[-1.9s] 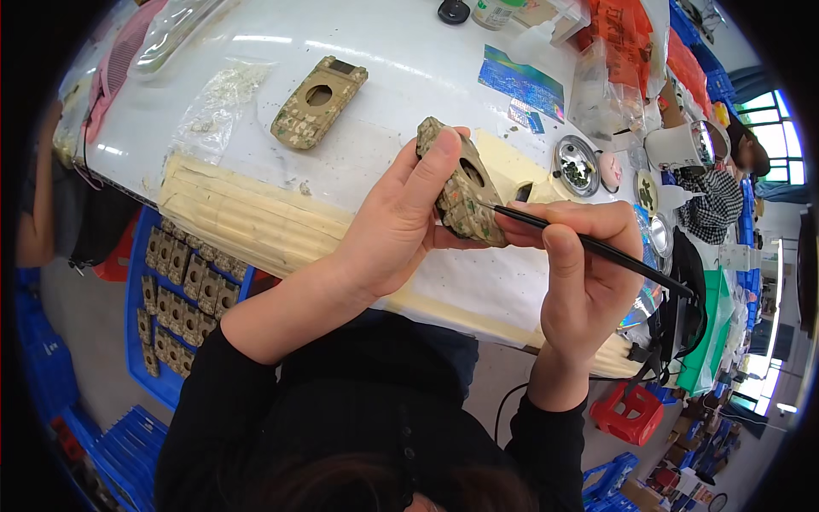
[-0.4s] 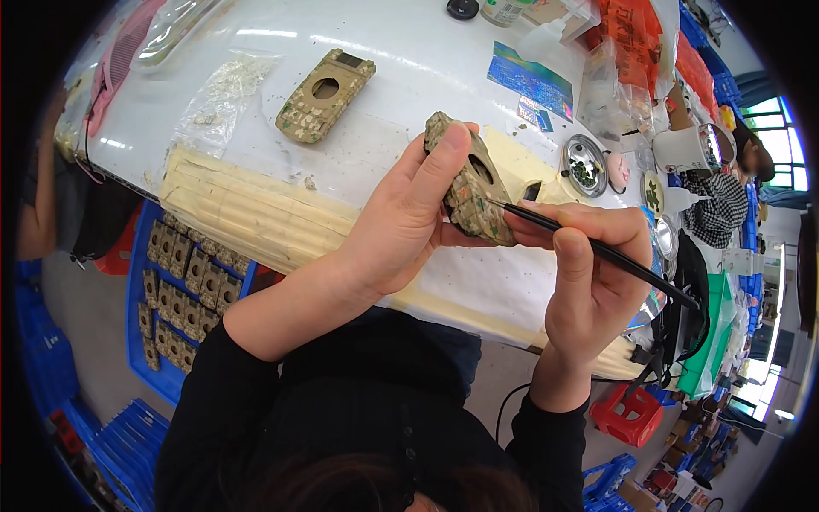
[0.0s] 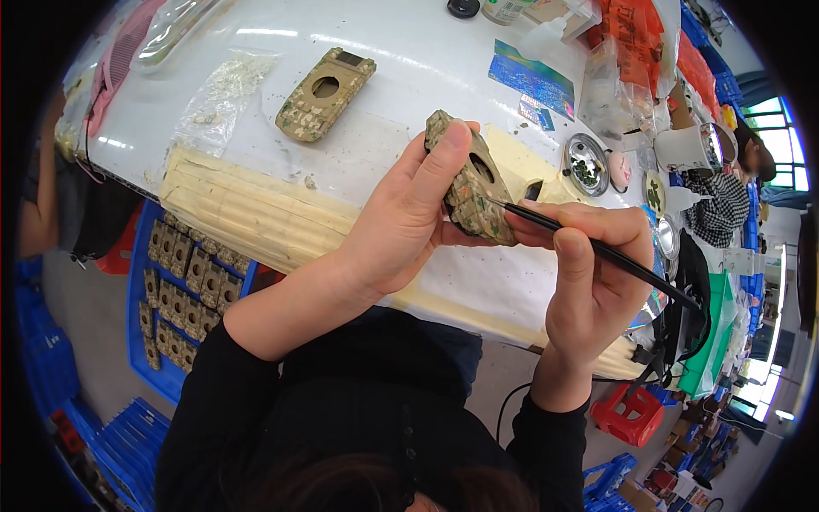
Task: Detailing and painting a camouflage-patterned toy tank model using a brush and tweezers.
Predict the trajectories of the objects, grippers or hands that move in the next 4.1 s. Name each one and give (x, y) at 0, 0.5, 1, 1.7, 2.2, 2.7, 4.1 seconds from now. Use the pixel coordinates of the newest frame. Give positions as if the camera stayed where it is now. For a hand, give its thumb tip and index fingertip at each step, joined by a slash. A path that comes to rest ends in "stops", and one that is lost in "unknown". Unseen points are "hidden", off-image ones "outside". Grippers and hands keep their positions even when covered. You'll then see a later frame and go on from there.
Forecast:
camouflage toy tank hull: (472, 182) (476, 182) (480, 183) (489, 192) (496, 197) (494, 195) (458, 188)
black tweezers: (599, 248) (652, 274) (608, 264) (627, 277) (604, 258) (600, 257) (611, 303)
thin glue applicator with wooden handle: hidden hidden (578, 214) (584, 231) (554, 207) (548, 204) (566, 208)
left hand: (443, 116)/(487, 135) (444, 116)/(488, 135) (436, 118)/(491, 140) (452, 129)/(504, 163) (456, 132)/(512, 166) (454, 133)/(509, 165) (417, 123)/(492, 160)
right hand: (549, 233)/(562, 223) (626, 258)/(635, 234) (588, 224)/(605, 217) (587, 237)/(601, 222) (569, 212)/(568, 205) (567, 210)/(568, 205) (590, 292)/(589, 288)

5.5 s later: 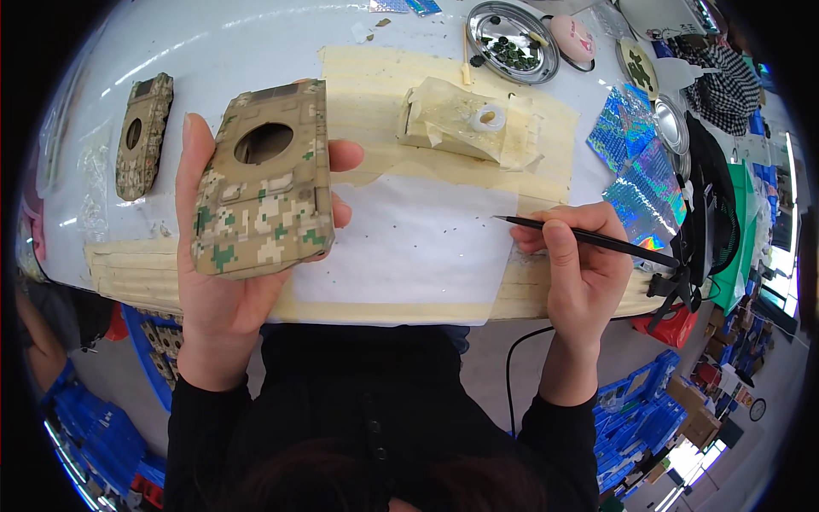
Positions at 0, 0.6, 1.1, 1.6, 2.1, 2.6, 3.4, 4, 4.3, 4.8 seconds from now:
camouflage toy tank hull: (266, 174) (264, 174) (263, 174) (263, 172) (268, 168) (305, 161) (316, 163) stops
black tweezers: (590, 238) (589, 238) (590, 237) (597, 234) (603, 232) (609, 222) (515, 201) (504, 206) (506, 209) hidden
left hand: (184, 132)/(317, 107) (180, 131)/(318, 111) (181, 131)/(318, 106) (181, 132)/(318, 106) (187, 129)/(316, 104) (198, 121)/(316, 86) (214, 110)/(327, 95) unknown

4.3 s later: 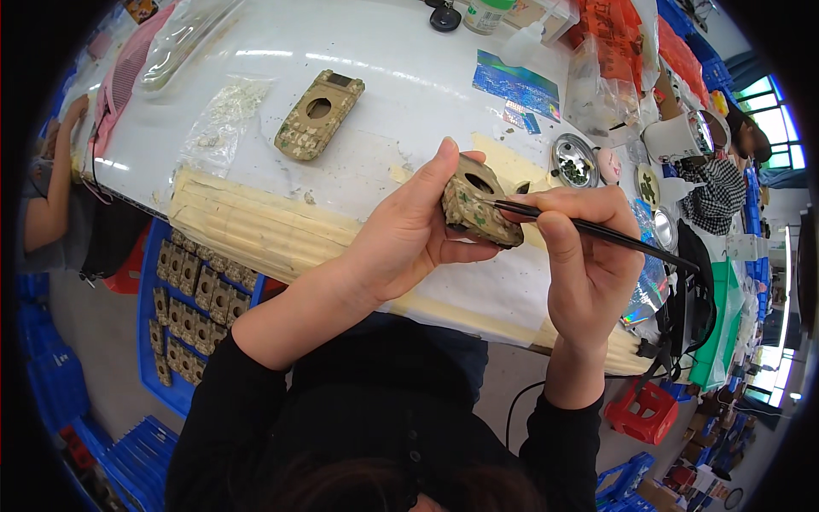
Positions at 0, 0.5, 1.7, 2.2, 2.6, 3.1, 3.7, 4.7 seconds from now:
black tweezers: (595, 230) hidden (593, 230) (594, 228) (597, 228) (606, 261) (651, 295) (590, 244)
thin glue applicator with wooden handle: (555, 207) (555, 207) (555, 207) (555, 207) (555, 207) (555, 207) (609, 240) (533, 205)

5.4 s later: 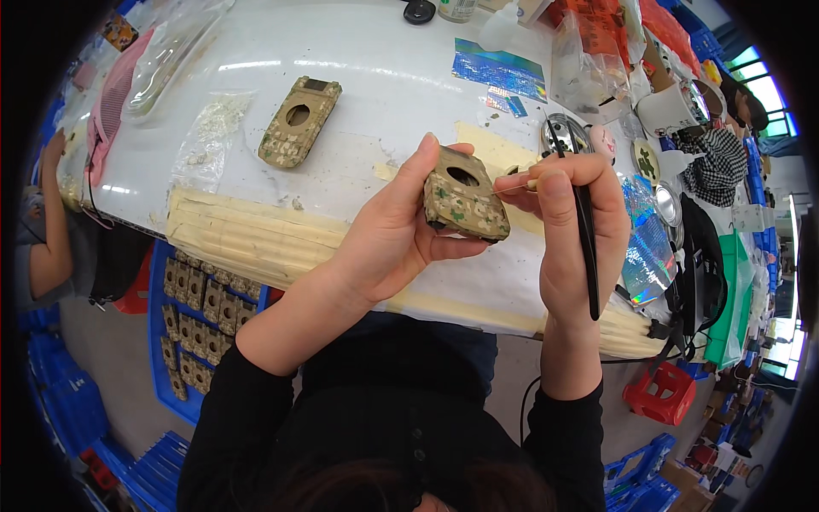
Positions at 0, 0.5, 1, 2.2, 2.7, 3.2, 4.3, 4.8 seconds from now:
camouflage toy tank hull: (463, 193) (461, 193) (450, 188) (426, 191) (424, 190) (435, 191) hidden hidden
black tweezers: (584, 218) (608, 219) (594, 226) (598, 262) (598, 263) (617, 256) (590, 208) (590, 209)
thin glue applicator with wooden handle: (525, 186) (553, 185) (562, 187) (559, 197) (559, 197) (559, 197) hidden hidden
left hand: (417, 134)/(474, 154) (414, 135)/(472, 153) (402, 133)/(464, 148) (389, 132)/(465, 146) (395, 132)/(458, 147) (399, 133)/(461, 148) unknown
right hand: (548, 172)/(541, 178) (585, 175)/(570, 179) (570, 188)/(587, 182) (581, 252)/(572, 256) (582, 252)/(572, 257) (608, 246)/(595, 250) (539, 204)/(537, 195) unknown

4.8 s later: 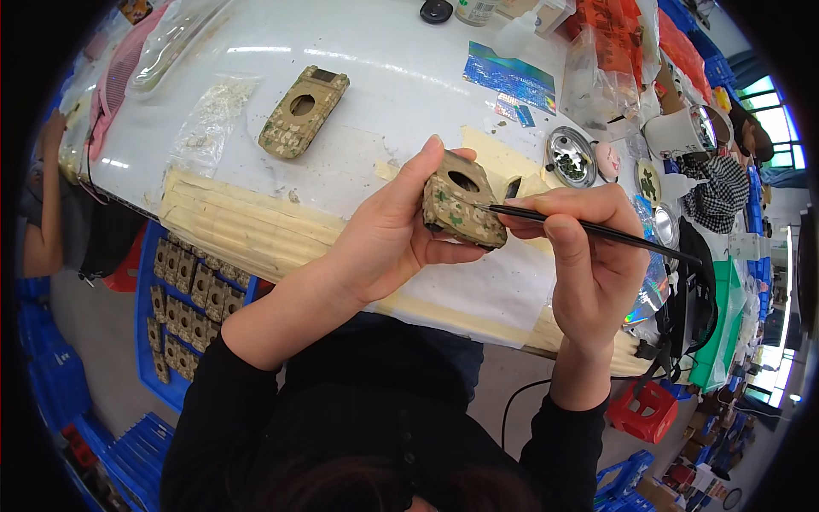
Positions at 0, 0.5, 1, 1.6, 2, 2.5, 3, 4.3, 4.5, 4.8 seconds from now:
camouflage toy tank hull: hidden hidden (462, 199) (463, 199) (462, 199) (462, 199) (460, 199) (441, 193) (447, 195) (456, 199)
black tweezers: (593, 229) (593, 230) (593, 232) (592, 234) (592, 231) (591, 230) (590, 230) (593, 261) (635, 286) (610, 259)
thin glue applicator with wooden handle: hidden hidden hidden hidden hidden hidden hidden (561, 208) (597, 217) (560, 216)

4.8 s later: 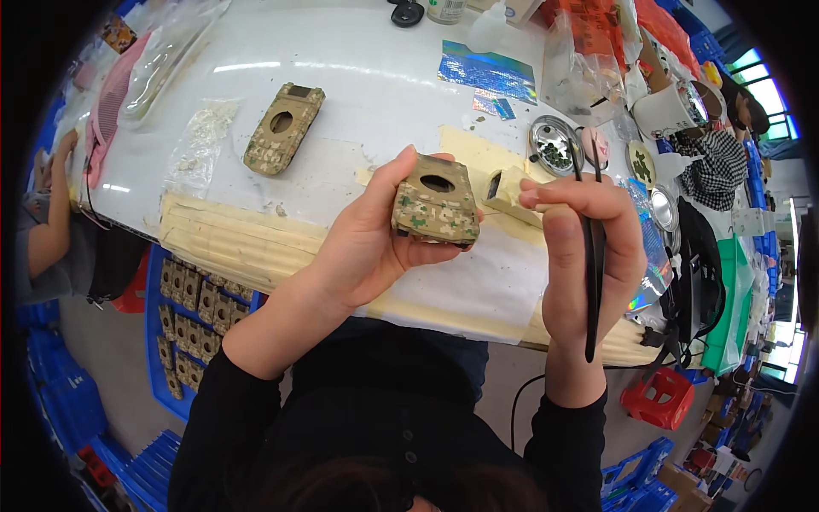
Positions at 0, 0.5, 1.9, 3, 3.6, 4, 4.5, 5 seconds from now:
camouflage toy tank hull: (436, 200) (442, 202) (420, 199) (410, 205) (446, 268) (461, 291) (461, 299) (428, 255)
black tweezers: (592, 246) (569, 233) (608, 289) (580, 286) (595, 292) (567, 279) (580, 298) (597, 316)
thin glue applicator with wooden handle: (537, 206) (512, 199) (542, 193) stops
left hand: (397, 145)/(456, 160) (404, 149)/(457, 164) (388, 148)/(451, 158) (381, 139)/(441, 153) (434, 256)/(459, 227) (462, 293)/(467, 291) (456, 299)/(456, 300) (407, 214)/(413, 237)
right hand: (536, 212)/(543, 194) (533, 196)/(524, 194) (594, 270)/(619, 227) (555, 279)/(544, 270) (635, 292)/(573, 272) (599, 274)/(535, 265) (613, 301)/(555, 273) (585, 309)/(575, 291)

